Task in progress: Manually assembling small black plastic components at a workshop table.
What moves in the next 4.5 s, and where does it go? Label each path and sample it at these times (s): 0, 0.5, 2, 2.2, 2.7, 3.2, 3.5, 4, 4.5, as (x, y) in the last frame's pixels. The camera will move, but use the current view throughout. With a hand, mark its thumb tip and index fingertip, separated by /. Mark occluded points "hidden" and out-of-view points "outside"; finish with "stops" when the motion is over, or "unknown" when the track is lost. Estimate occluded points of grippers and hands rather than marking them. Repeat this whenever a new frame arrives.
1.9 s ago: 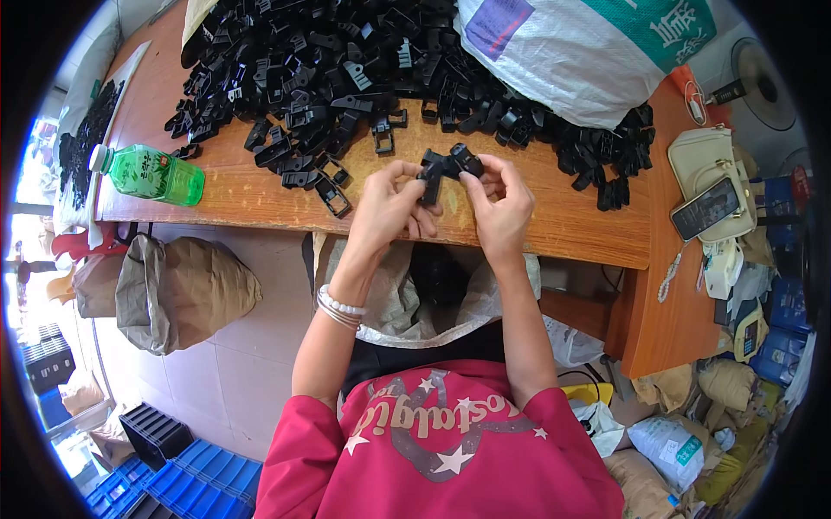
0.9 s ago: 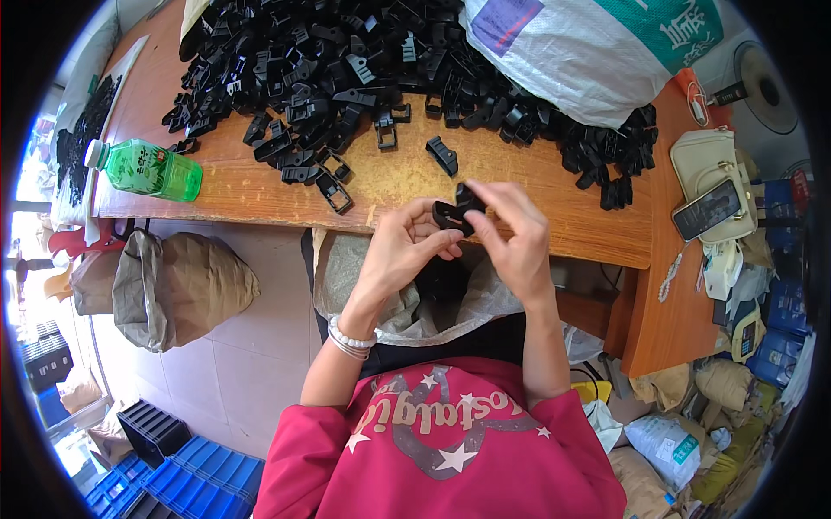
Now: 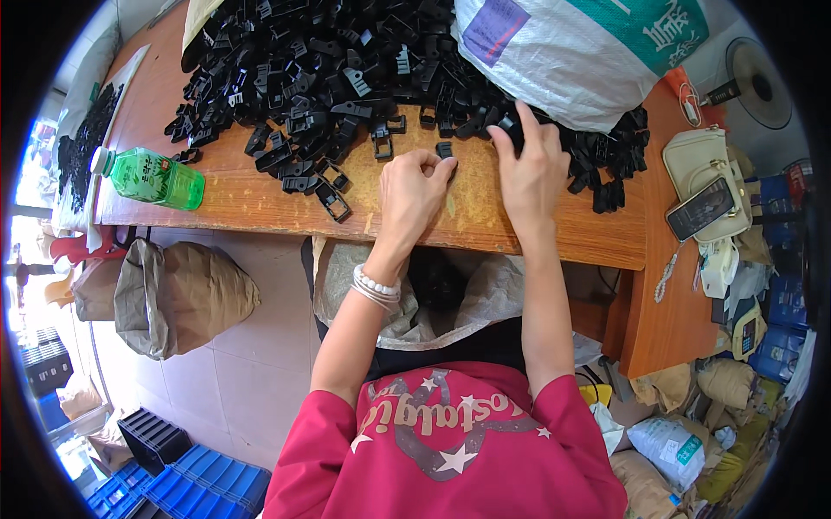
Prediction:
black plastic buckle frame: (444, 152) (448, 203) (451, 227) (449, 243) hidden hidden hidden hidden hidden
black plastic buckle lever: (510, 132) (498, 170) (465, 224) (459, 242) hidden hidden hidden hidden hidden
black plastic buckle frame: (382, 143) (382, 143) (382, 143) (382, 143) (413, 158) (414, 199) (429, 206) (448, 203) hidden
black plastic buckle lever: hidden hidden (496, 164) (496, 164) (493, 168) (466, 183) (444, 207) (462, 203) hidden
black plastic buckle frame: hidden hidden hidden hidden (403, 129) (403, 129) (403, 129) (403, 129) (429, 144)
left hand: (453, 163)/(437, 172) (450, 210)/(443, 200) (458, 240)/(460, 210) (444, 208)/(433, 190) (416, 169)/(404, 153) (417, 207)/(400, 188) (426, 216)/(418, 193) (449, 212)/(446, 185) (414, 162)/(418, 145)
right hand: (498, 133)/(519, 112) (504, 187)/(514, 165) (469, 234)/(467, 208) (469, 242)/(467, 226) (502, 178)/(510, 166) (484, 187)/(480, 167) (460, 211)/(461, 200) (465, 214)/(465, 191) (522, 169)/(532, 155)

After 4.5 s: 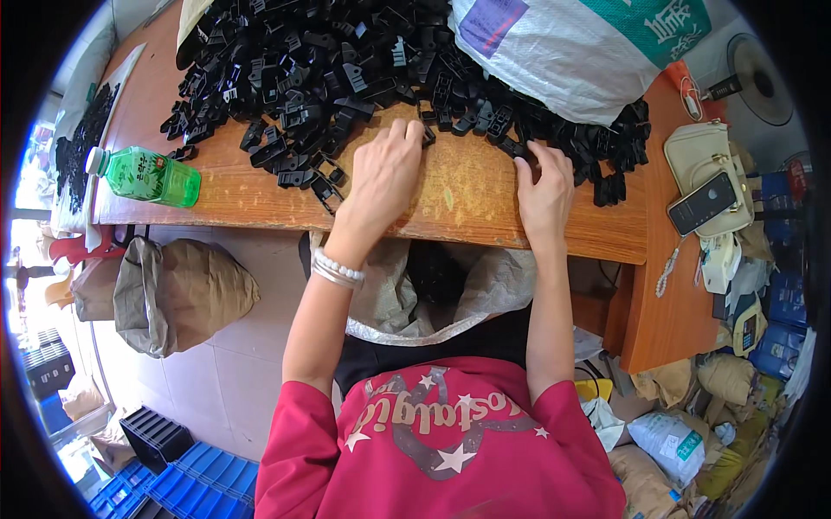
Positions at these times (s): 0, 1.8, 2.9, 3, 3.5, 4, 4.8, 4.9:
black plastic buckle frame: (326, 195) (361, 208) (416, 224) (421, 223) hidden hidden hidden hidden
black plastic buckle lever: hidden (493, 131) (431, 224) (437, 219) hidden hidden hidden hidden
black plastic buckle frame: (331, 171) (331, 171) (331, 171) (331, 171) (341, 170) (366, 205) (434, 221) (433, 221)
black plastic buckle lever: hidden hidden (494, 133) (494, 133) (497, 132) (498, 152) (452, 223) (450, 225)
left hand: (409, 155)/(414, 138) (359, 220)/(359, 206) (427, 237)/(429, 208) (427, 238)/(429, 200) (360, 185)/(344, 177) (373, 214)/(356, 196) (436, 236)/(436, 213) (435, 235)/(435, 212)
right hand: (519, 161)/(530, 147) (499, 140)/(493, 116) (437, 235)/(430, 206) (441, 229)/(438, 197) (510, 143)/(509, 130) (484, 158)/(499, 154) (458, 232)/(460, 221) (457, 234)/(459, 224)

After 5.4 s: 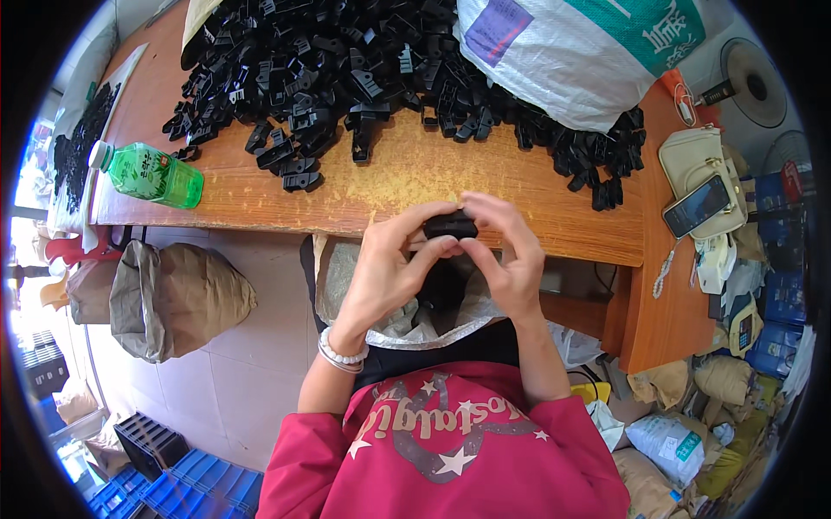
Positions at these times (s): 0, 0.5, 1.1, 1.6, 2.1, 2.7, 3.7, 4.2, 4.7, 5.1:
black plastic buckle frame: (361, 144) (361, 144) (391, 147) (406, 192) (448, 216) hidden hidden hidden hidden hidden
black plastic buckle lever: hidden hidden (484, 141) (478, 151) (466, 217) hidden hidden hidden hidden hidden
black plastic buckle frame: hidden hidden hidden (379, 154) (379, 154) (379, 148) (427, 197) (419, 220) hidden hidden
black plastic buckle lever: hidden hidden (452, 144) (452, 144) (452, 144) (452, 144) (443, 200) (430, 216) hidden hidden
black plastic buckle frame: hidden hidden (365, 126) (365, 126) (365, 126) (365, 126) (365, 126) (365, 126) (387, 150) (398, 182)
black plastic buckle lever: hidden hidden hidden hidden hidden hidden (438, 125) (438, 125) (450, 132) (437, 155)
left hand: (450, 239)/(451, 207) (387, 150)/(363, 138) (399, 157)/(388, 150) (416, 208)/(408, 178) (454, 228)/(453, 207) (398, 159)/(376, 157) (426, 210)/(428, 186) (412, 190)/(400, 163) (378, 154)/(370, 143) (407, 197)/(399, 177)
right hand: (463, 240)/(465, 218) (478, 184)/(474, 174) (480, 146)/(492, 140) (478, 164)/(484, 149) (469, 220)/(469, 205) (456, 173)/(458, 168) (446, 204)/(446, 186) (439, 208)/(433, 196) (451, 146)/(464, 137) (443, 173)/(445, 154)

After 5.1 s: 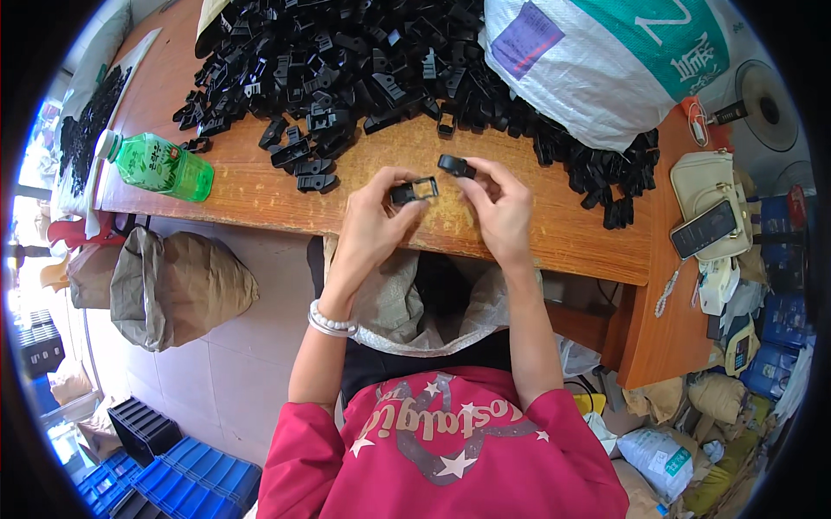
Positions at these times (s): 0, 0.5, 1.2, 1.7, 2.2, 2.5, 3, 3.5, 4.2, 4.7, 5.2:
black plastic buckle frame: (414, 191) (438, 222) hidden hidden hidden hidden hidden hidden hidden hidden hidden
black plastic buckle lever: (456, 166) (451, 225) hidden hidden hidden hidden hidden hidden hidden hidden hidden
black plastic buckle frame: (380, 122) (380, 122) (380, 122) (426, 166) (437, 219) (430, 223) (449, 236) (462, 249) hidden hidden hidden
black plastic buckle lever: hidden hidden hidden hidden hidden (495, 187) (467, 236) (477, 248) hidden hidden hidden
black plastic buckle frame: hidden hidden hidden hidden (457, 192) (456, 195) (456, 195) (456, 195) (433, 212) (457, 238) (466, 244)
black plastic buckle lever: hidden hidden hidden hidden hidden (475, 203) (475, 203) (475, 203) (483, 211) (475, 236) (481, 242)
left hand: (422, 205)/(414, 184) (448, 239)/(449, 223) (414, 174)/(405, 148) (411, 166)/(415, 157) (425, 216)/(440, 205) (436, 233)/(439, 203) (455, 249)/(456, 229) (469, 259)/(472, 225) (437, 222)/(429, 192) (463, 261)/(462, 233) (470, 256)/(478, 226)
right hand: (459, 184)/(463, 163) (465, 230)/(459, 220) (464, 218)/(456, 199) (447, 115)/(451, 85) (459, 189)/(461, 149) (487, 181)/(489, 152) (469, 247)/(464, 226) (478, 254)/(483, 229) (485, 227)/(496, 210) (481, 249)/(487, 231) (481, 251)/(487, 227)

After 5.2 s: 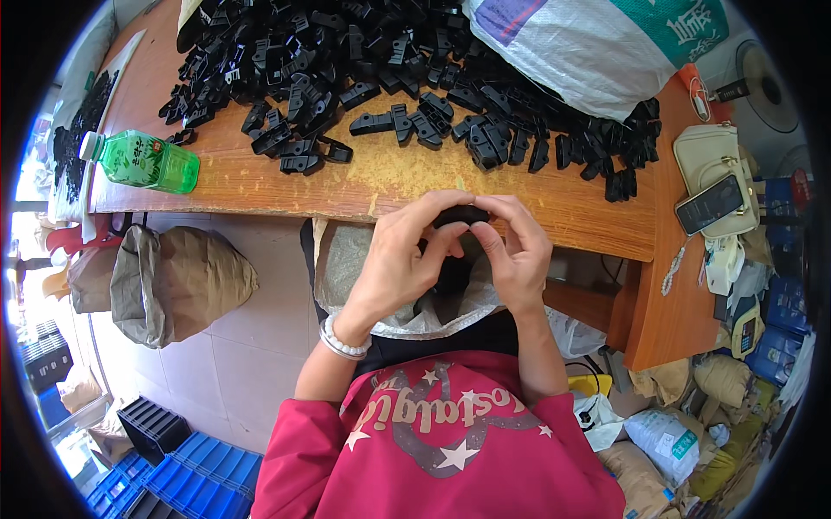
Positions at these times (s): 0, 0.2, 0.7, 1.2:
black plastic buckle frame: (426, 131) (426, 131) (415, 138) (443, 190)
black plastic buckle lever: hidden hidden (494, 163) (469, 183)
left hand: (461, 231)/(469, 198) (444, 188)/(443, 169) (431, 144)/(409, 139) (450, 209)/(445, 190)
right hand: (473, 225)/(479, 200) (479, 226)/(478, 211) (487, 163)/(500, 149) (472, 198)/(484, 181)

